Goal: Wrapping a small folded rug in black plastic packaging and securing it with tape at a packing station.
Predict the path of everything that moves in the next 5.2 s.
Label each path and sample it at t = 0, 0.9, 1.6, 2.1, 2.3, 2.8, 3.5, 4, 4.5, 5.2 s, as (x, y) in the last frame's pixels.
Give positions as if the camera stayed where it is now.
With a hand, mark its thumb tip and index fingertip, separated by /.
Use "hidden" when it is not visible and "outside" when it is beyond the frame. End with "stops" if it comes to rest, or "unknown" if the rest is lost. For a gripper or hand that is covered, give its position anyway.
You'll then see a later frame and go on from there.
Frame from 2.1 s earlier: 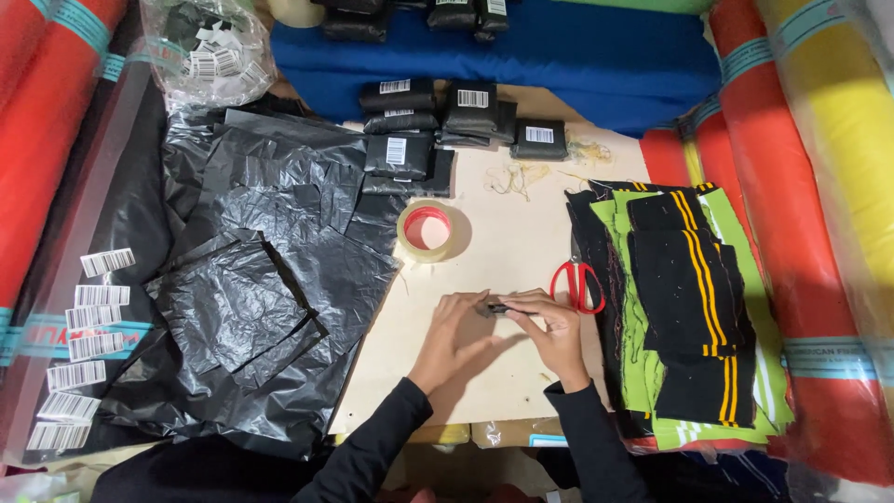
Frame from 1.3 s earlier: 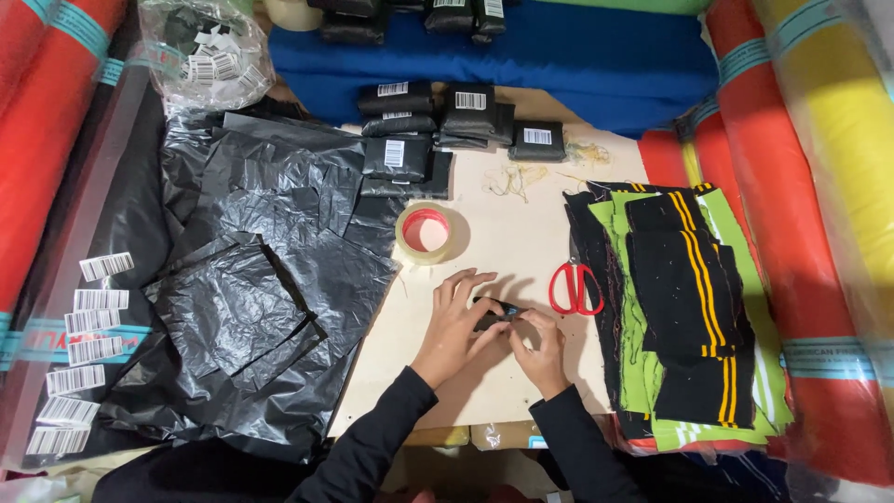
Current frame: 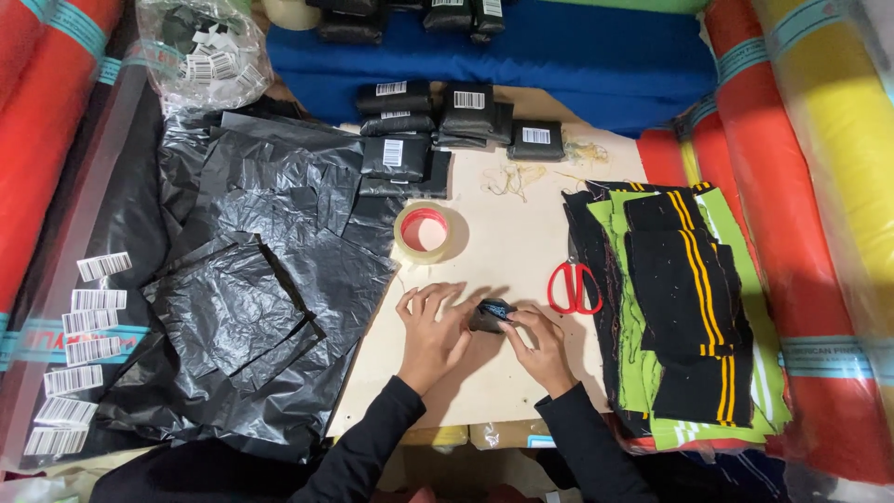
left hand: (470, 320)/(477, 303) (467, 322)/(477, 314) (476, 328)/(482, 319) (481, 334)/(483, 330) (479, 325)/(479, 313) (490, 341)/(470, 312) (475, 327)/(471, 310) (480, 327)/(473, 317) (479, 325)/(478, 321) (480, 313)/(484, 306)
right hand: (501, 324)/(507, 316) (496, 324)/(504, 318) (500, 325)/(505, 319) (503, 323)/(507, 317) (503, 324)/(508, 320) (508, 315)/(522, 301) (501, 322)/(500, 316) (500, 322)/(498, 316) (491, 325)/(496, 321) (500, 313)/(496, 307)

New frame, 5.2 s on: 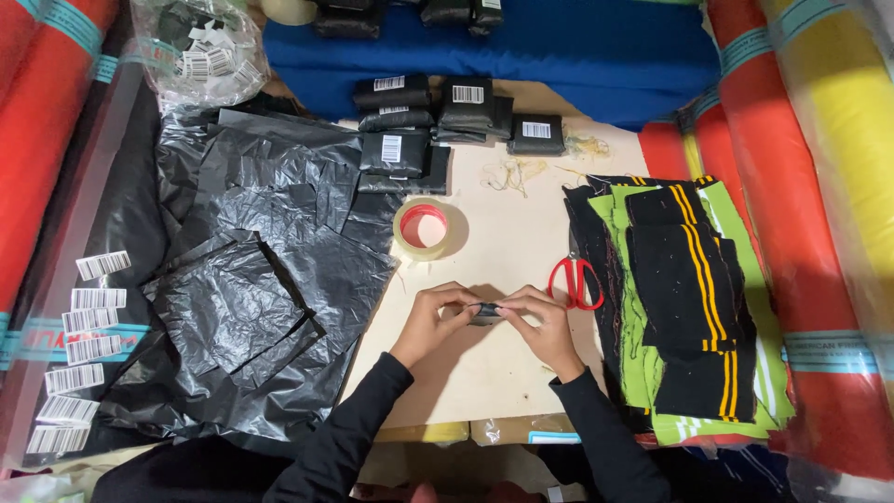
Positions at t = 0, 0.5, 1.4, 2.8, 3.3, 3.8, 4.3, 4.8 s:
small black plastic-wrapped package: (486, 313) (486, 312) (480, 341) (483, 346) stops
left hand: (478, 311)/(483, 303) (475, 303)/(487, 301) (472, 310)/(473, 308) (469, 329)/(465, 324) (482, 304)/(473, 305) (478, 306)/(477, 304) (455, 332)/(451, 328) (463, 331)/(459, 327)
right hand: (498, 310)/(495, 305) (505, 305)/(495, 312) (491, 306)/(488, 310) (479, 340)/(481, 321) (481, 339)/(479, 324) (486, 340)/(491, 312) stops

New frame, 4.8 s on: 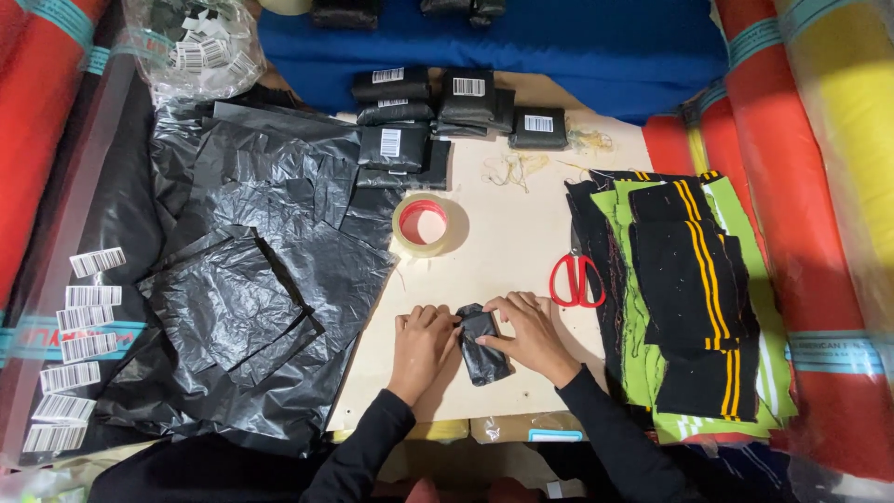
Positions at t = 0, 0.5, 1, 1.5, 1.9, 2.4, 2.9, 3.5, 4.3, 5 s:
left hand: (461, 329)/(457, 325) (465, 324)/(460, 322) (471, 326)/(465, 304) (477, 321)/(476, 291) (472, 313)/(476, 308) (470, 308)/(468, 315) (470, 310)/(469, 315) (471, 308)/(471, 310) (464, 314)/(471, 305) (465, 326)/(476, 316)
right hand: (485, 343)/(487, 315) (485, 346)/(491, 320) (482, 347)/(494, 325) (500, 317)/(500, 307) (499, 314)/(495, 308) (492, 311)/(490, 309) (479, 311)/(483, 310) (486, 310)/(485, 309) (487, 315)/(484, 307) (488, 323)/(485, 318)

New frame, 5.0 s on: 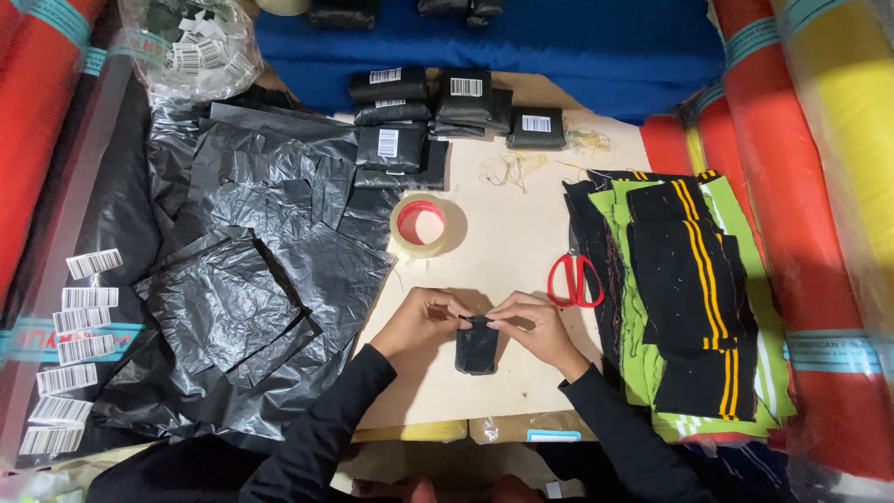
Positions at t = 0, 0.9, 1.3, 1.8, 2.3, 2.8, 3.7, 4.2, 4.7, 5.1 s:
small black plastic-wrapped package: (476, 345) (472, 349) (472, 350) (470, 345) (471, 312) (468, 312) (468, 312) (479, 314) (478, 331) (481, 335)
left hand: (464, 325)/(476, 315) (469, 326)/(461, 320) (466, 341)/(469, 335) (468, 367)/(464, 349) (463, 339)/(453, 298) (462, 339)/(443, 295) (456, 335)/(441, 298) (479, 306)/(477, 281) (472, 298)/(474, 303) (466, 308)/(468, 310)
right hand: (488, 322)/(485, 318) (484, 328)/(482, 319) (479, 339)/(480, 324) (478, 342)/(486, 322) (486, 336)/(484, 324) (488, 335)/(484, 325) (494, 334)/(489, 320) (498, 317)/(501, 303) (496, 300)/(496, 290) (499, 304)/(490, 301)

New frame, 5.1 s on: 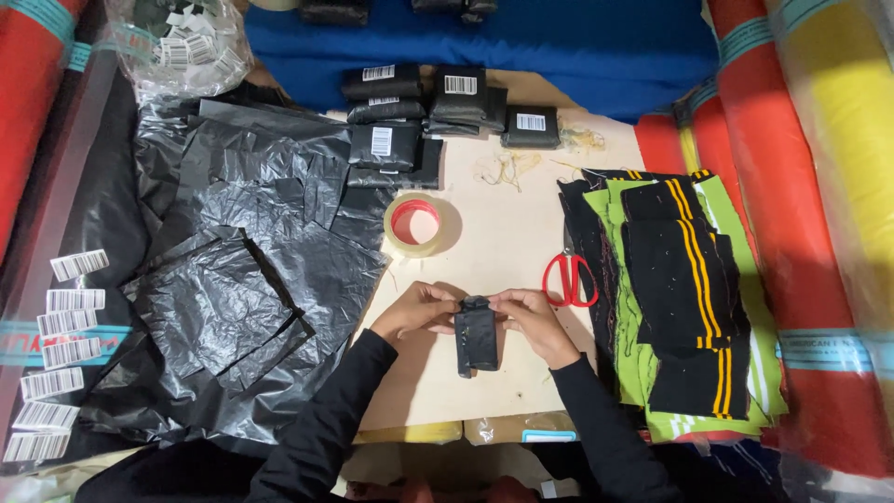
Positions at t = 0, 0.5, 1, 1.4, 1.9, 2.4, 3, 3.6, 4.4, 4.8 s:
right hand: (494, 304)/(485, 301) (481, 314)/(485, 294) stops

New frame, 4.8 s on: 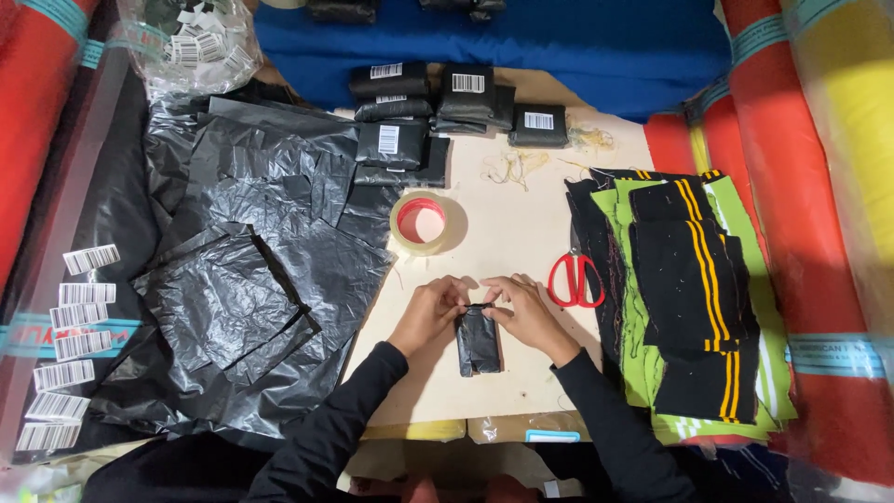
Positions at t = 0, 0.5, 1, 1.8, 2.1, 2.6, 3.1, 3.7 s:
left hand: (466, 312)/(462, 298) (466, 314)/(469, 314) (474, 331)/(469, 318) (459, 354)/(471, 319) (466, 345)/(475, 326) (464, 359)/(482, 326) (466, 362)/(483, 323) (477, 359)/(488, 314)
right hand: (487, 315)/(480, 291) (482, 309)/(481, 311) (485, 324)/(483, 316) (489, 329)/(490, 315) (488, 326)/(489, 313) (492, 330)/(491, 334) (497, 319)/(493, 309) (491, 323)/(496, 311)

